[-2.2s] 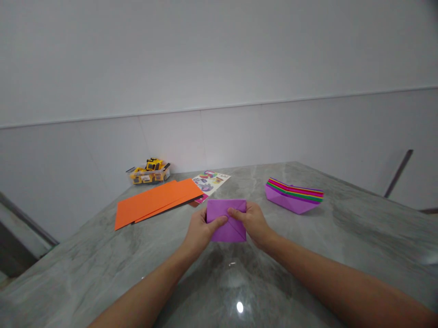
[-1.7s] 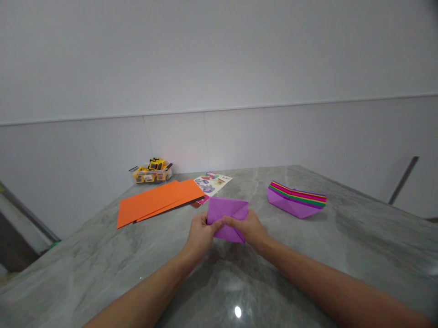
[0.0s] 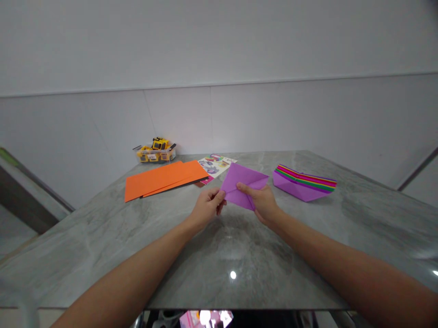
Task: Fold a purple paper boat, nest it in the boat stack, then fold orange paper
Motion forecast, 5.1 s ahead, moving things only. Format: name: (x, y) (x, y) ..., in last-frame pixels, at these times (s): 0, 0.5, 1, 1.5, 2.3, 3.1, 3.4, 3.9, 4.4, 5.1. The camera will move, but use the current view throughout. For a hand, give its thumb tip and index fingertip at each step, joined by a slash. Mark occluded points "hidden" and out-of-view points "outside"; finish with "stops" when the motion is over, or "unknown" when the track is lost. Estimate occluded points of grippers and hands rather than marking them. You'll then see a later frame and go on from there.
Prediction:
folded purple paper: (244, 186) (242, 189) (242, 184) (238, 202) (234, 194) (227, 202) (227, 208) (219, 207) (222, 209) (224, 219)
left hand: (229, 192)/(224, 203) (216, 185)/(217, 190) (210, 187)/(216, 190) (213, 187)/(211, 196) (230, 190)/(227, 196) (219, 184)/(216, 201) (217, 185)/(216, 206) (209, 180)/(211, 201) (214, 184)/(211, 203) (221, 190)/(215, 212)
right hand: (238, 185)/(241, 180) (232, 193)/(234, 190) (233, 189)/(235, 184) (227, 205)/(223, 204) (229, 197)/(231, 198) (229, 197)/(229, 202) (228, 201)/(224, 208) (229, 204)/(234, 213) (227, 209)/(230, 218) (224, 218)/(238, 229)

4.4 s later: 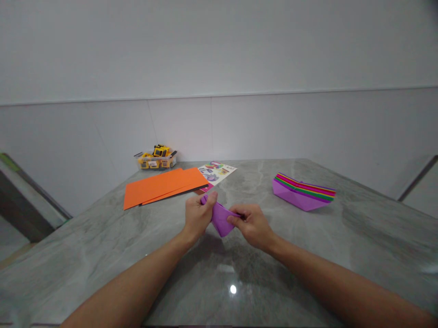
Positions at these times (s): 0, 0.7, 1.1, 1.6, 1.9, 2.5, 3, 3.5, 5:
folded purple paper: (222, 218) (224, 228) (219, 220) (214, 224) (214, 226) (215, 233) (211, 225) (229, 203) (238, 203)
left hand: (214, 192)/(211, 212) (221, 199)/(215, 221) (205, 185)/(208, 212) (205, 185)/(208, 214) (207, 188)/(210, 216) (211, 194)/(213, 226) (202, 182)/(211, 203) (218, 191)/(219, 197) (221, 203)/(218, 212)
right hand: (227, 218)/(230, 228) (224, 228)/(238, 240) (227, 220)/(235, 237) (217, 248)/(228, 256) (214, 247)/(227, 255) (210, 276)/(227, 269) (228, 202)/(238, 224) (245, 188)/(252, 208) (252, 184)/(260, 202)

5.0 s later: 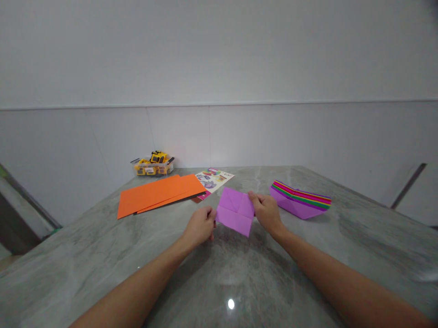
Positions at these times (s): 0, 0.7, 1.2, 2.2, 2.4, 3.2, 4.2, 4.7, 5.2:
folded purple paper: (235, 211) (228, 220) (219, 215) (228, 212) (229, 212) (235, 210) stops
left hand: (218, 212)/(215, 221) (224, 211)/(223, 215) (219, 214)/(223, 211) (229, 218)/(215, 225) (230, 218)/(219, 224) (226, 209)/(219, 208) (226, 209)/(224, 205) stops
right hand: (249, 192)/(257, 210) (241, 198)/(245, 217) (225, 237)/(213, 227) (231, 211)/(231, 218) (231, 213)/(232, 222) (236, 203)/(233, 210) (238, 201)/(244, 215) (238, 201)/(245, 216) (238, 202)/(239, 214)

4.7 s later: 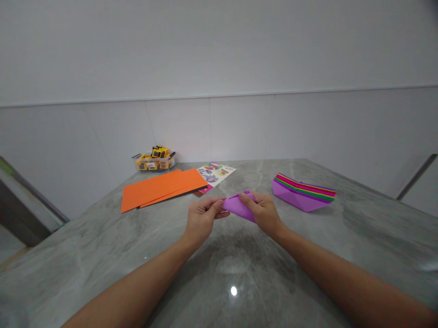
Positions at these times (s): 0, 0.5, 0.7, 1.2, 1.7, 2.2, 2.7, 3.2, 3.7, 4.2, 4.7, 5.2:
folded purple paper: (239, 206) (239, 205) (238, 205) (230, 228) (227, 211) (226, 216) (226, 218) (226, 218) (226, 225) stops
left hand: (225, 201)/(227, 200) (226, 202)/(229, 199) (223, 202)/(228, 200) (237, 218)/(233, 217) (222, 199)/(217, 209) (228, 206)/(227, 218) (227, 208)/(221, 221) (226, 207)/(219, 220) (230, 210)/(222, 224) stops
right hand: (241, 194)/(247, 209) (240, 196)/(241, 207) (240, 195)/(241, 207) (228, 228)/(229, 232) (235, 198)/(233, 199) (231, 204)/(233, 209) (235, 209)/(241, 221) (236, 210)/(246, 225) (239, 206)/(253, 228) (239, 203)/(252, 227) (241, 202)/(248, 230) (236, 204)/(246, 233)

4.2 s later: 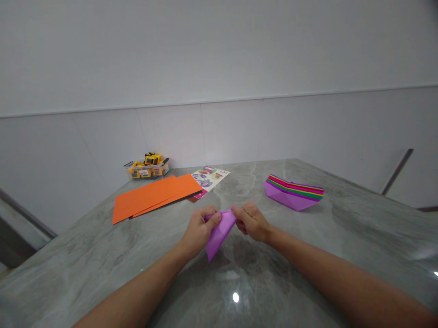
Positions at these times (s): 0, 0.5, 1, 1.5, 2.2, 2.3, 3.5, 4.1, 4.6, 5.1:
left hand: (223, 214)/(216, 228) (224, 215)/(215, 228) (223, 214)/(214, 227) (222, 213)/(214, 226) (223, 212)/(216, 225) (223, 212)/(217, 226) (218, 208)/(216, 221) (217, 206)/(213, 222) stops
right hand: (231, 207)/(245, 230) (233, 205)/(242, 233) (229, 208)/(240, 236) (227, 211)/(236, 236) (224, 215)/(233, 240) (225, 214)/(234, 241) (219, 220)/(234, 247) (216, 226)/(231, 248) stops

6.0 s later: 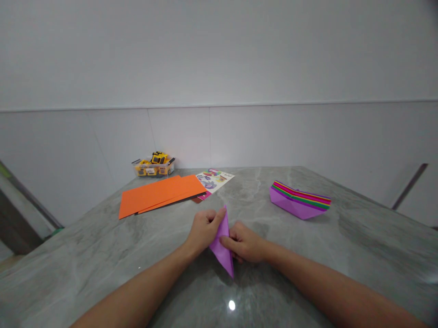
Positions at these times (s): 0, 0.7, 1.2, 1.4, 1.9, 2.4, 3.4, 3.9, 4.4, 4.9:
folded purple paper: (222, 242) (219, 236) (217, 233) (216, 231) (217, 232) (217, 234) (216, 230) (214, 224) (212, 223) (211, 222)
left hand: (225, 209)/(214, 228) (217, 203)/(208, 222) (209, 199)/(205, 221) (208, 198)/(205, 220) (209, 199)/(207, 221) (211, 200)/(205, 222) (211, 198)/(204, 220) (207, 197)/(202, 219) (203, 194)/(199, 216) (200, 193)/(196, 216)
right hand: (219, 239)/(237, 260) (217, 234)/(233, 255) (216, 237)/(226, 267) (219, 235)/(228, 263) (217, 239)/(228, 265) (214, 242)/(232, 270) (215, 242)/(232, 256) (216, 242)/(231, 260) (215, 241)/(235, 259) (216, 241)/(236, 256)

